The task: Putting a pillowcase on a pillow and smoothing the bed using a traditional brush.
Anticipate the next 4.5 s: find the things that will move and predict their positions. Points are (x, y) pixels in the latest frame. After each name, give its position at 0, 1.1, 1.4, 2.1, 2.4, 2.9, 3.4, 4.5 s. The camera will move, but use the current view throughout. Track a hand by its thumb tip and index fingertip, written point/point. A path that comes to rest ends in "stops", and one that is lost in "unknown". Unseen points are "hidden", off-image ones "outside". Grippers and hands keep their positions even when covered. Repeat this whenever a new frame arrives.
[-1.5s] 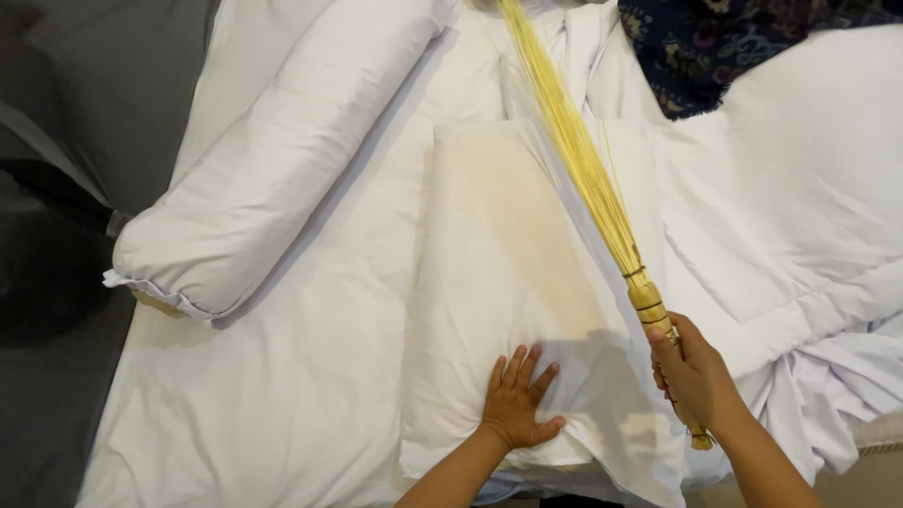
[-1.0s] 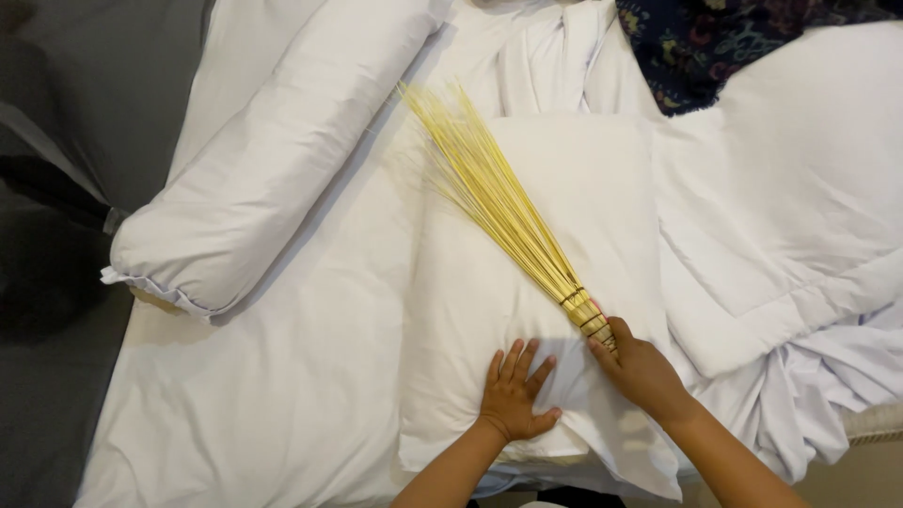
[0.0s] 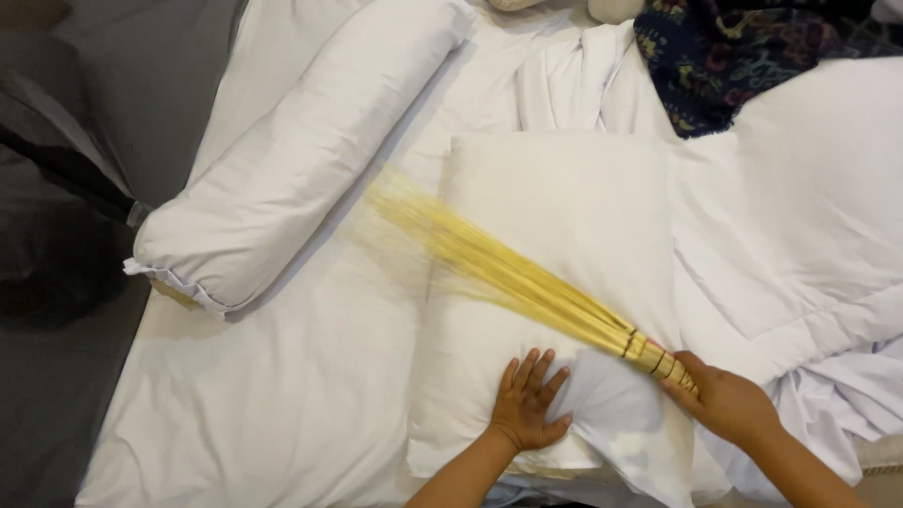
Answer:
yellow stick broom: (557, 303) (650, 216) (530, 315) (549, 293) (717, 248) (594, 264) (843, 226) (587, 272)
left hand: (567, 417)/(566, 368) (562, 425)/(563, 373) (560, 418)/(558, 369) (560, 419)/(557, 372) (561, 421)/(562, 372) (560, 419)/(559, 371) (497, 366)/(471, 328) (427, 332)/(433, 355)
right hand: (661, 381)/(670, 357) (685, 321)/(691, 330) (629, 378)/(649, 364) (653, 384)/(674, 379) (747, 349)/(767, 382) (679, 356)/(705, 362) (824, 354)/(812, 353) (664, 400)/(668, 390)

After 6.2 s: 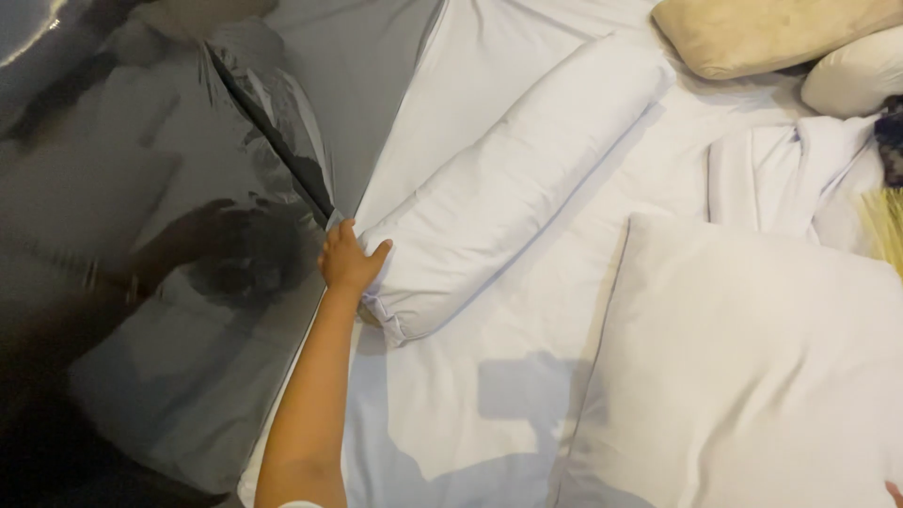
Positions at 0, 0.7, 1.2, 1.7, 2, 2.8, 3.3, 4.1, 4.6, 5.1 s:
yellow stick broom: (889, 233) (889, 233) (889, 233) (889, 233) (889, 233) (889, 233) (818, 330) (505, 282) (510, 236) (571, 231)
white rectangular pillow: hidden hidden (448, 192) (403, 259) (395, 255) (446, 258) (427, 221) (398, 242) (386, 256) (394, 231)
white bolster pillow: (508, 190) (503, 226) (640, 240) (626, 277) (612, 260) stops
left hand: (389, 244)/(350, 221) (482, 352)/(467, 347) (573, 464)/(565, 454) (344, 339)/(354, 344) (347, 319)/(320, 310) (445, 307)/(415, 278) (445, 342)/(431, 321) (462, 375)/(464, 372) (487, 384)/(473, 389) (341, 333)/(335, 337)

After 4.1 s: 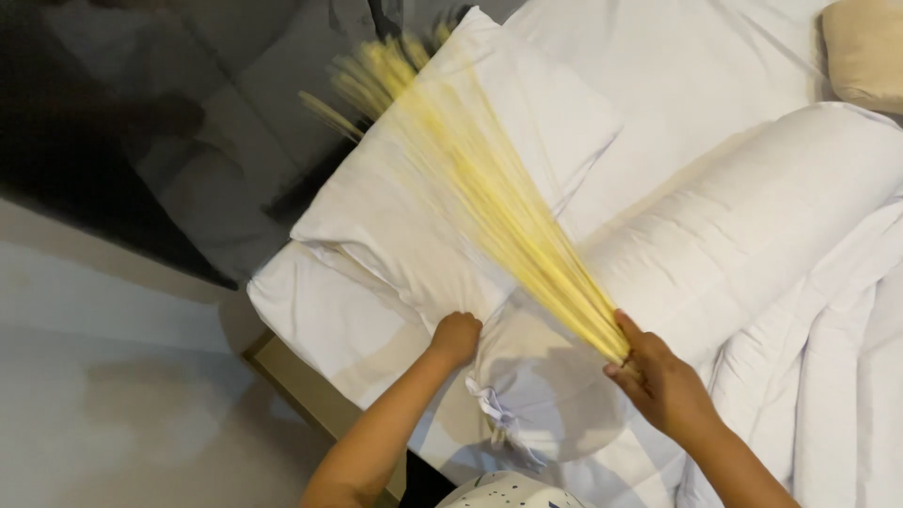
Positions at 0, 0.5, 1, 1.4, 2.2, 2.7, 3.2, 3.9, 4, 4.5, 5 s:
yellow stick broom: (550, 275) (583, 225) (660, 247) (674, 227) (521, 280) (564, 337) (790, 380) (768, 386) stops
white rectangular pillow: (459, 176) (439, 185) (457, 163) (456, 177) (463, 158) stops
white bolster pillow: (691, 268) (691, 268) (691, 268) (691, 268) (691, 268) (691, 268) (663, 247) (712, 292) (690, 272) (445, 137) (366, 110)
left hand: (469, 338)/(472, 335) (489, 359)/(473, 356) (367, 246)/(361, 247) (334, 271)/(346, 280) (451, 260)/(426, 221) (429, 303)/(403, 271) (560, 255)/(517, 223) (661, 336)/(636, 351) (668, 336)/(636, 350) (342, 141)/(325, 163) (365, 206)/(332, 145)
right hand: (609, 369)/(625, 309) (603, 304)/(627, 266) (668, 331)/(705, 300) (673, 274)/(705, 255) (598, 342)/(614, 304) (612, 402)/(621, 352) (714, 423)/(764, 429) (672, 313)/(636, 302) (647, 304)/(624, 288) (500, 192)/(476, 185) (600, 327)/(639, 308)

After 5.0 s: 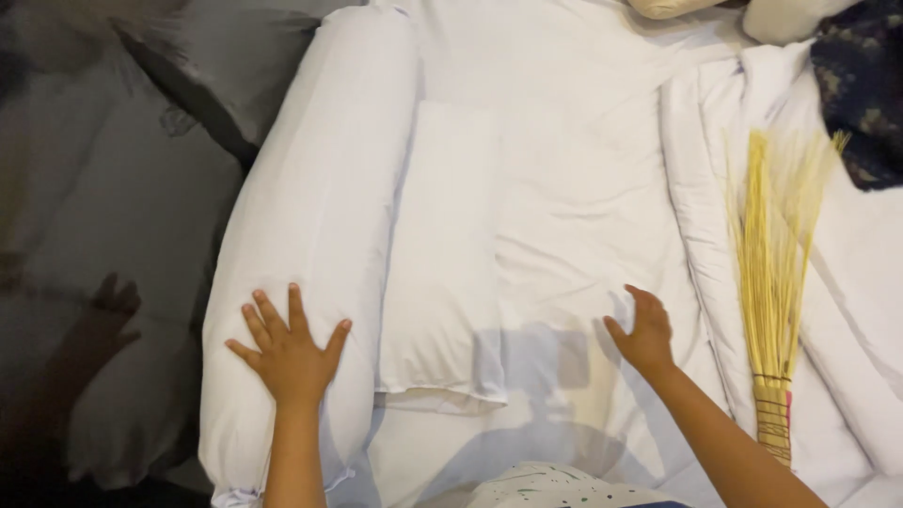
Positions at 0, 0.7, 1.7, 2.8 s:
yellow stick broom: (773, 310) (647, 374) (627, 399) (702, 348)
left hand: (350, 325)/(295, 287) (543, 438)/(525, 385) (563, 459)/(524, 414) (572, 477)/(571, 466)
right hand: (607, 319)/(628, 286) (660, 453)/(680, 423) (652, 441)/(635, 424) (710, 408)/(714, 389)

